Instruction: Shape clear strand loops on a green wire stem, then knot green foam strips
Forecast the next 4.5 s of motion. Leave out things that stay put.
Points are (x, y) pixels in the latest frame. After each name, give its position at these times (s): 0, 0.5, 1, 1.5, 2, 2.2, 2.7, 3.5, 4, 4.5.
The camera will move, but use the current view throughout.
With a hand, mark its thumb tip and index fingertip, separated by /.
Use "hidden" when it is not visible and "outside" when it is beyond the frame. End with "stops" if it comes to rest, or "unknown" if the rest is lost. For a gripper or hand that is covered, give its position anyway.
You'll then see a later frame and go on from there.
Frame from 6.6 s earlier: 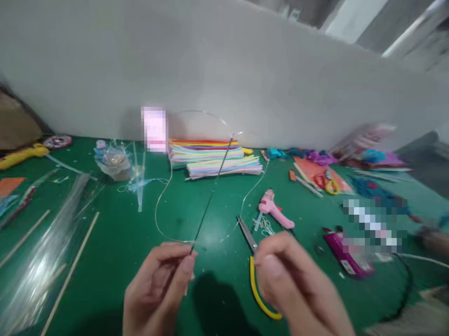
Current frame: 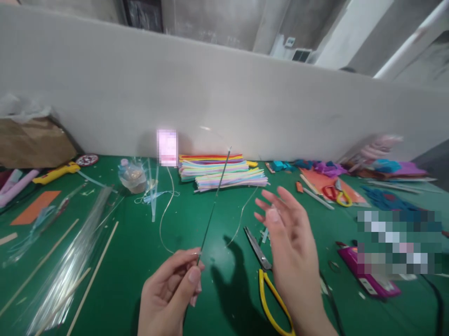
green wire stem with clear strand loops: (215, 203) (201, 194) (195, 193) (198, 193) (201, 189) (202, 194) (205, 192) (250, 199) (202, 190) (201, 188)
left hand: (203, 262)/(196, 253) (190, 251)/(192, 252) (187, 249)/(186, 253) (190, 253)/(191, 254) (192, 256)/(190, 252) (195, 255)/(193, 243) (193, 251)/(187, 240) (203, 267)/(201, 259) (188, 246)/(181, 241) (191, 249)/(185, 245)
right hand: (269, 210)/(275, 192) (207, 249)/(206, 244) (203, 250)/(198, 254) (204, 250)/(197, 258) (205, 250)/(200, 253) (209, 242)/(204, 245) (209, 243)/(208, 237) (210, 257)/(216, 263) (211, 247)/(210, 255) (192, 247)/(194, 245)

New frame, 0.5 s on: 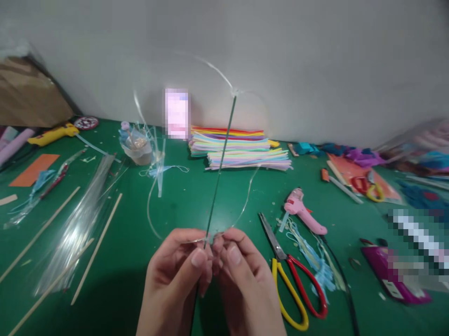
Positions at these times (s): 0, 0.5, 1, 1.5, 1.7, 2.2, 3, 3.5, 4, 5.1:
green wire stem with clear strand loops: (220, 171) (213, 169) (216, 170) (222, 165) (223, 171) (225, 169) (300, 184) (221, 166) (223, 163) (234, 165)
left hand: (206, 244)/(205, 242) (202, 241)/(199, 243) (204, 243)/(205, 244) (207, 249)/(205, 244) (212, 247)/(209, 232) (208, 241)/(199, 226) (220, 262)/(222, 257) (202, 235)/(192, 225) (206, 240)/(197, 232) (212, 249)/(202, 232)
right hand: (226, 243)/(223, 233) (220, 242)/(215, 247) (223, 243)/(214, 252) (224, 242)/(217, 246) (229, 233)/(222, 237) (228, 232)/(225, 224) (233, 255)/(239, 262) (229, 237)/(225, 244) (208, 239)/(210, 236) (239, 250)/(227, 234)

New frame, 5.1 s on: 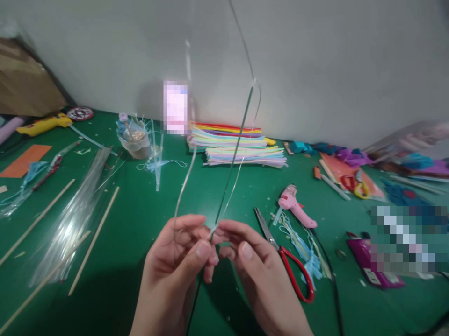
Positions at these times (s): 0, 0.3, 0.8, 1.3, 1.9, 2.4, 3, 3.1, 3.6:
green wire stem with clear strand loops: (234, 159) (230, 161) (224, 158) (217, 163) (217, 166) (226, 166) (229, 168) stops
pink hot glue gun: (295, 205) (295, 205) (295, 205) (292, 203) (324, 221) (285, 229) stops
left hand: (212, 237)/(202, 222) (215, 242)/(203, 235) (219, 231)/(214, 241) (211, 226)/(208, 237) (208, 222)/(208, 230) (219, 225)/(214, 237) stops
right hand: (238, 239)/(226, 225) (219, 232)/(214, 229) (231, 229)/(214, 222) (288, 202)/(292, 197) (297, 225)/(294, 240) (258, 233)/(256, 239) (261, 234)/(261, 240) (261, 233)/(261, 241) (263, 232)/(260, 237)

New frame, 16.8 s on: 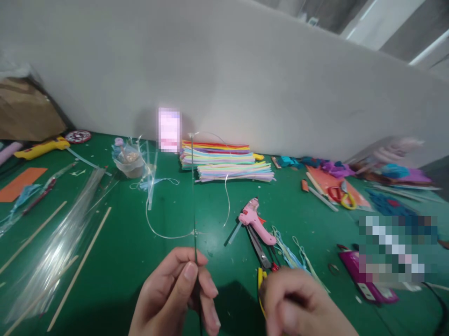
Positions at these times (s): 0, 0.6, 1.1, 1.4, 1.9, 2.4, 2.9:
green wire stem with clear strand loops: (194, 187) (196, 185) (202, 187) (208, 184) (238, 201) (242, 199) (235, 192)
left hand: (206, 259)/(206, 262) (206, 257)/(206, 262) (208, 256)/(212, 263) (206, 253)/(211, 258) (198, 254)/(202, 252) unknown
right hand: (268, 300)/(257, 318) (276, 252)/(270, 290) (211, 251)/(205, 255) (245, 227)/(241, 233) (243, 206)/(233, 200) (255, 210)/(237, 208) (237, 240)/(227, 230)

